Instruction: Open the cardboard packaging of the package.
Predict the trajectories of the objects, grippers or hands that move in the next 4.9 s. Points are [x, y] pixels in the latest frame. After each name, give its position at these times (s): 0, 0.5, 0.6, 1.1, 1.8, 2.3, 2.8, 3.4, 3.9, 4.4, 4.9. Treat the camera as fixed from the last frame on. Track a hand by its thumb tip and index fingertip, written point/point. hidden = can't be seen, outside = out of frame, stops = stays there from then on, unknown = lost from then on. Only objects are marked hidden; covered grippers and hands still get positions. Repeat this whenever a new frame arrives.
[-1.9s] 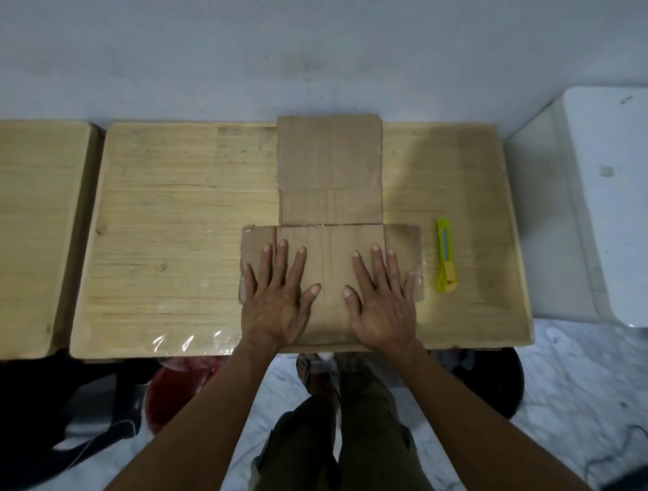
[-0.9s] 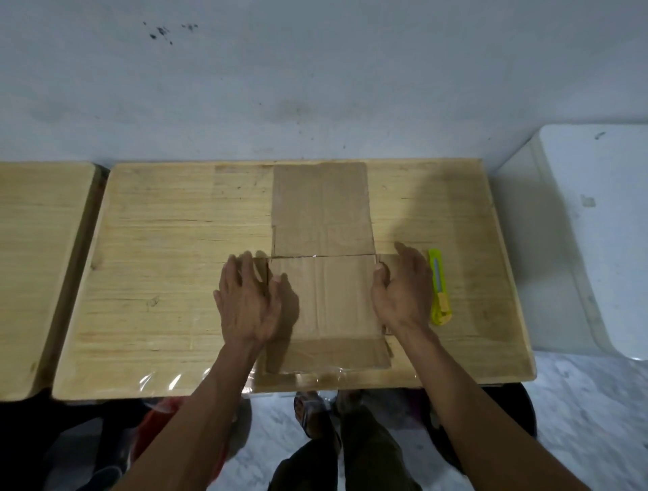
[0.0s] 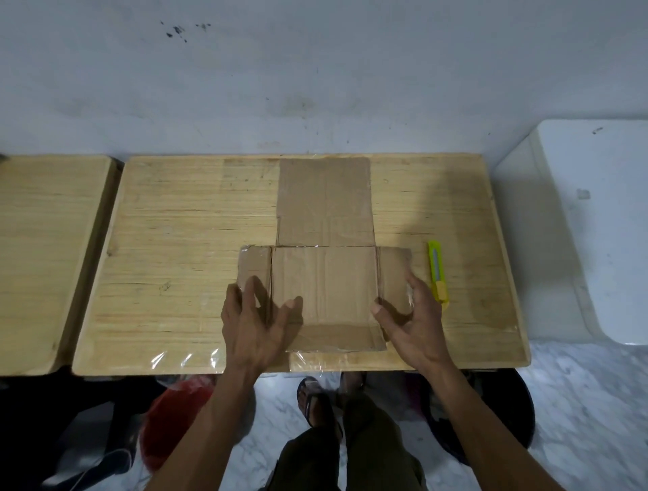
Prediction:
flattened brown cardboard package with orange tape: [324, 271] [324, 273] [324, 272] [323, 269] [323, 252] [324, 248] [326, 248] [324, 249] [323, 285] [327, 291] [326, 305]
left hand: [295, 301]/[258, 280] [302, 316]/[260, 286] [298, 307]/[260, 284] [296, 298]/[257, 278] [298, 242]/[273, 224] [293, 235]/[271, 217] [283, 228]/[269, 216] [271, 224]/[268, 212] [245, 225]/[281, 247] [298, 266]/[292, 252] [311, 298]/[294, 264]
right hand: [374, 305]/[408, 270] [361, 374]/[393, 275] [358, 359]/[395, 271] [358, 327]/[394, 269] [350, 248]/[372, 219] [357, 227]/[378, 206] [362, 212]/[369, 209] [375, 205]/[365, 204] [400, 222]/[367, 237] [350, 265]/[352, 246] [345, 303]/[347, 273]

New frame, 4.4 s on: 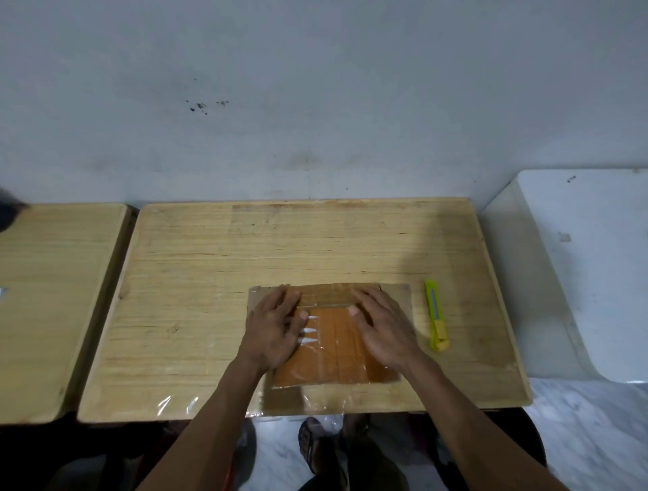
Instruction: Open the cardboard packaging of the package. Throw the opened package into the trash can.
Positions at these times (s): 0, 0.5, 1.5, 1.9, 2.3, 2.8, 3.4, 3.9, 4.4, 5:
flattened brown cardboard package with orange tape: [331, 332] [331, 345] [329, 346] [333, 346] [329, 345] [326, 336] [323, 311] [325, 313] [329, 315] [372, 365]
left hand: [304, 308]/[297, 293] [316, 339]/[299, 305] [306, 342]/[251, 319] [309, 340]/[279, 298] [297, 318]/[288, 297] [303, 312]/[293, 286] [304, 297]/[294, 272] [303, 295]/[294, 272] [305, 288]/[298, 270] [349, 313]/[342, 282]
right hand: [353, 306]/[354, 287] [349, 344]/[350, 313] [360, 342]/[408, 319] [354, 329]/[392, 301] [358, 318]/[363, 299] [346, 313]/[358, 286] [339, 299]/[353, 270] [344, 294]/[354, 268] [350, 288]/[372, 273] [409, 317]/[442, 294]

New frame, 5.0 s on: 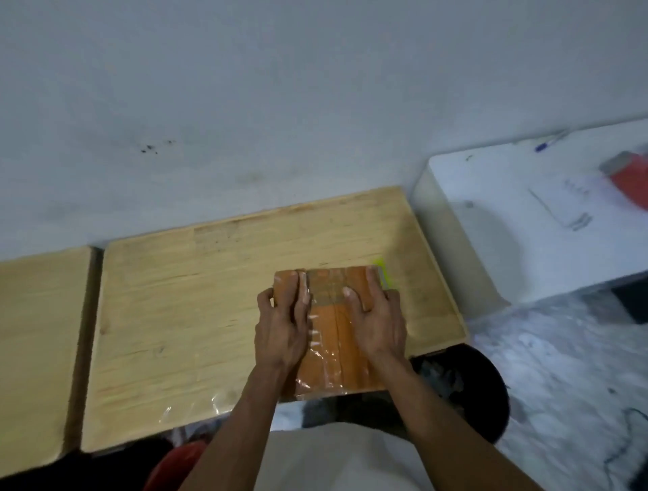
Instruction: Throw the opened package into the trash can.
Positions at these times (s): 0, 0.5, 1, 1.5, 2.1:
flattened brown cardboard package with orange tape: [330, 330] [452, 456] [524, 461] [494, 414] [516, 395]
left hand: [304, 294]/[296, 272] [448, 393]/[450, 365] [518, 410]/[503, 395] [487, 375]/[472, 371] [505, 378]/[480, 368]
right hand: [351, 287]/[374, 264] [500, 432]/[516, 423] [566, 459]/[566, 453] [527, 409]/[520, 407] [546, 409]/[535, 414]

